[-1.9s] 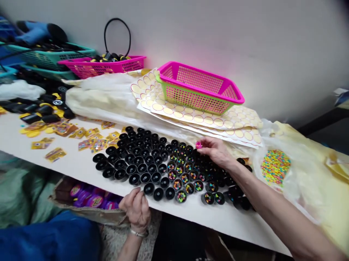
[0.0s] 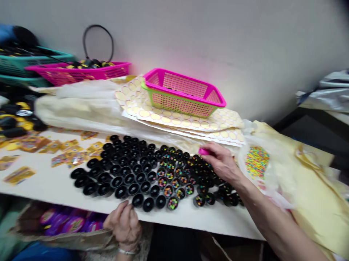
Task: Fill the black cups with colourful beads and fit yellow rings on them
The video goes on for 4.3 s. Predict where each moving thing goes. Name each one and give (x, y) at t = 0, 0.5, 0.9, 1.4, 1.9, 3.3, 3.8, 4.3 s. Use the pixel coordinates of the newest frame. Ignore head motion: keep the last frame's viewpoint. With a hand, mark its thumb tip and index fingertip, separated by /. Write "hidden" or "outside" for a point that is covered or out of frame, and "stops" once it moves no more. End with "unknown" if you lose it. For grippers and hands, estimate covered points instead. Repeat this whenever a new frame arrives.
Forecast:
small pink scoop cap: (203, 152) (236, 161) (255, 167) (250, 166) (242, 161) (227, 155) (249, 167) (248, 161)
right hand: (203, 155)/(199, 153) (260, 176)/(258, 175) (254, 170)/(254, 166) (252, 171)/(247, 170) (240, 167)/(240, 160) (226, 160)/(225, 154) (254, 174)/(250, 172) (243, 167)/(243, 161)

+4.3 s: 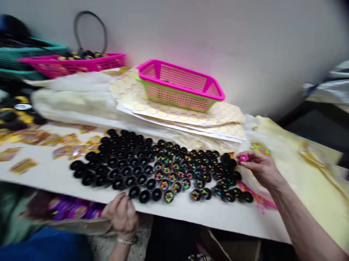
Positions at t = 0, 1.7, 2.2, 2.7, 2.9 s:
small pink scoop cap: (244, 157) hidden (253, 156) (190, 148) (164, 144)

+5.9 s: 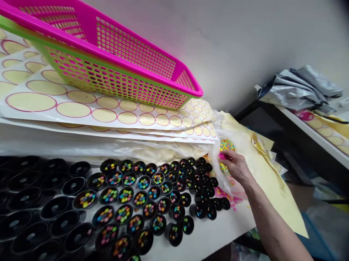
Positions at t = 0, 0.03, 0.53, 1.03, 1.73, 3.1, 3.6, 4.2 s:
small pink scoop cap: (222, 155) (224, 157) (224, 161) (169, 178) (101, 180) hidden (222, 223) hidden
right hand: (220, 159)/(219, 157) (222, 159)/(220, 158) (223, 165)/(221, 161) (171, 186)/(168, 177) (110, 180)/(107, 188) (227, 171)/(229, 168) (222, 240)/(218, 228) outside

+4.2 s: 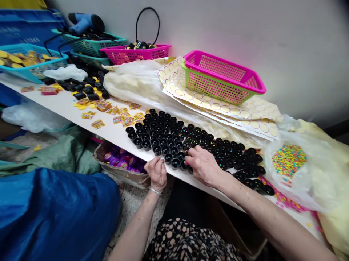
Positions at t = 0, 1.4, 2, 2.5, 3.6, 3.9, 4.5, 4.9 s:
small pink scoop cap: hidden (263, 152) (189, 151) hidden (278, 161) (286, 160) (183, 162) (226, 158)
right hand: (192, 163)/(190, 167) (258, 157)/(259, 151) (190, 153)/(187, 155) (189, 155)/(187, 158) (273, 167)/(271, 165) (283, 164)/(286, 161) (185, 162)/(184, 167) (181, 163)/(180, 165)

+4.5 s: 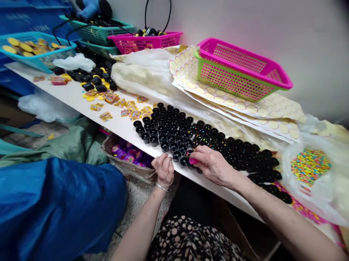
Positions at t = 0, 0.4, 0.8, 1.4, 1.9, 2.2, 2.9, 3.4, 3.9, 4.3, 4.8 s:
small pink scoop cap: (193, 160) (238, 159) (285, 158) (292, 165) (276, 156) (192, 151) (236, 149) (266, 148) (288, 155) (307, 161) (197, 146)
right hand: (195, 161)/(192, 166) (189, 161)/(188, 164) (284, 161)/(280, 157) (287, 166)/(286, 163) (270, 162)/(272, 154) (192, 154)/(190, 155) (181, 155)/(181, 157) (264, 152)/(262, 147) (284, 160)/(285, 160) (303, 162)/(308, 159) (197, 150)/(194, 149)

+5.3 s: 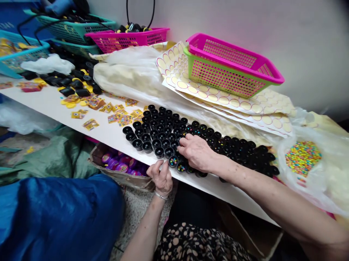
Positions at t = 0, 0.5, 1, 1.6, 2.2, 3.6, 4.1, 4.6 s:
small pink scoop cap: (224, 148) (253, 146) (260, 146) (268, 145) (187, 144) (301, 156) (199, 135) hidden
right hand: (184, 153)/(184, 155) (254, 151)/(250, 144) (280, 159)/(278, 157) (263, 150)/(263, 141) (191, 145)/(190, 149) (303, 159)/(303, 154) (200, 140)/(196, 138) (185, 138)/(183, 139)

